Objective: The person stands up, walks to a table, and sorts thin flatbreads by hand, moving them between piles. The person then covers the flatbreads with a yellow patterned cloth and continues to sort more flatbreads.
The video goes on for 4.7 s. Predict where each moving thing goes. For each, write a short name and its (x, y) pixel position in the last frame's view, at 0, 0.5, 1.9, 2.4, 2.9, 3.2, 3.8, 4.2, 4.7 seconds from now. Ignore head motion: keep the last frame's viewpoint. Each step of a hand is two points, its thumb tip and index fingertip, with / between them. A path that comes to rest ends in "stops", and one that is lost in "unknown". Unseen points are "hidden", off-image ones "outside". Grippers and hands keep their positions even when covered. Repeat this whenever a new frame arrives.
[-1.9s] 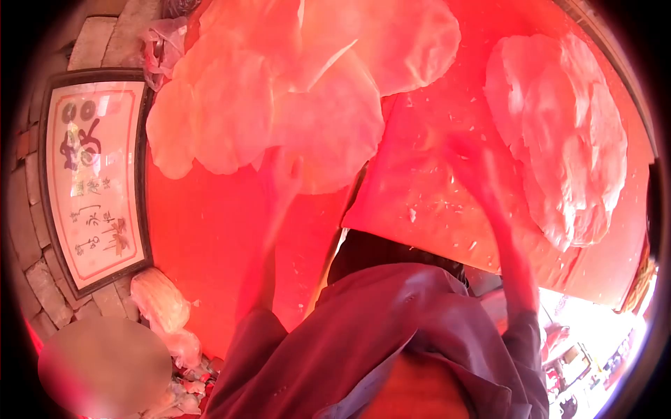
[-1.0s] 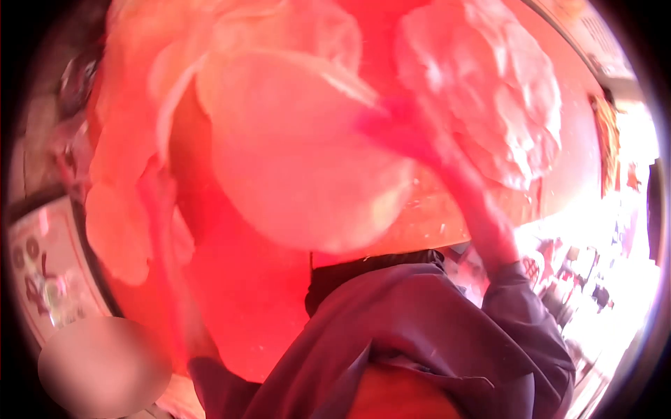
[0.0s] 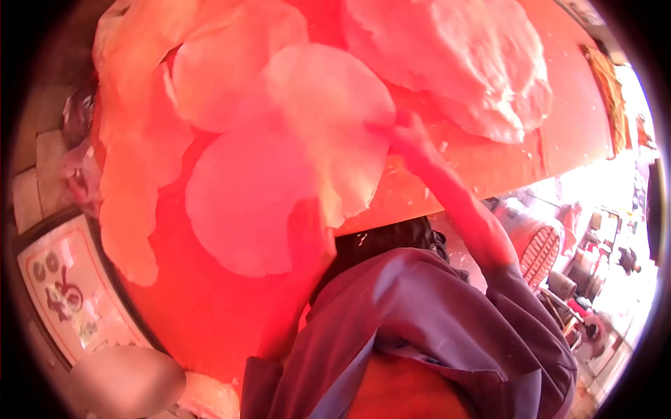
thin round flatbread: (333, 120) (590, 42) hidden hidden hidden hidden hidden hidden hidden
thin round flatbread: (252, 199) (264, 197) (484, 22) (447, 20) (447, 20) hidden hidden hidden hidden
thin round flatbread: (231, 68) (231, 68) (231, 68) (242, 67) (391, 2) (466, 38) stops
thin round flatbread: (166, 131) (166, 131) (166, 131) (160, 124) (165, 117) (259, 114) (365, 111) (353, 122) outside
left hand: (324, 227)/(315, 198) (329, 216)/(311, 198) (276, 178)/(263, 168) (191, 114)/(176, 112) (169, 146)/(160, 141) (272, 171)/(270, 162) (454, 188)/(452, 156) (359, 183)/(353, 165) (274, 179)/(264, 169)

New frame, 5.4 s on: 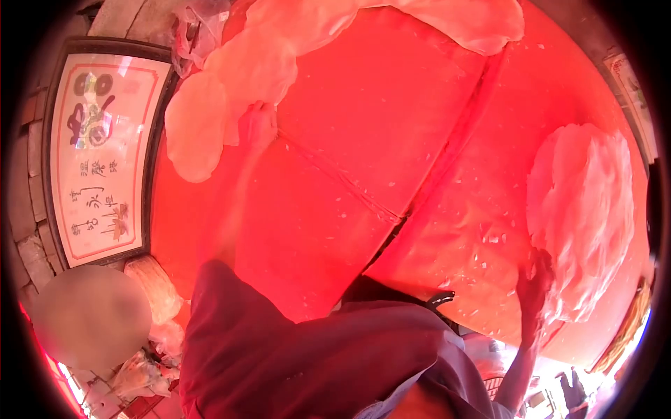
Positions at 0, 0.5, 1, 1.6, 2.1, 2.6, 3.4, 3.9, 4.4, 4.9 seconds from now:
thin round flatbread: (250, 82) (358, 170) (358, 168) (393, 226) (472, 238) (554, 272) (605, 296) hidden hidden hidden
thin round flatbread: (196, 126) (196, 126) (198, 126) (359, 156) (442, 202) (553, 265) (614, 312) (592, 265) (581, 221) (581, 221)
thin round flatbread: hidden (296, 32) (296, 32) (296, 32) (296, 32) (296, 32) (296, 32) (296, 32) (296, 32) outside
left hand: (273, 111)/(267, 104) (342, 206)/(341, 198) (226, 137)/(216, 131) (374, 211)/(374, 193) (437, 284)/(449, 254) (432, 235)/(432, 213) (420, 180)/(417, 155) (421, 179)/(418, 155) (384, 81)/(373, 63) (338, 24)/(331, 21)
right hand: (527, 261)/(539, 244) (437, 170)/(419, 169) (442, 183)/(441, 166) (430, 184)/(406, 177) (452, 208)/(456, 202) unknown

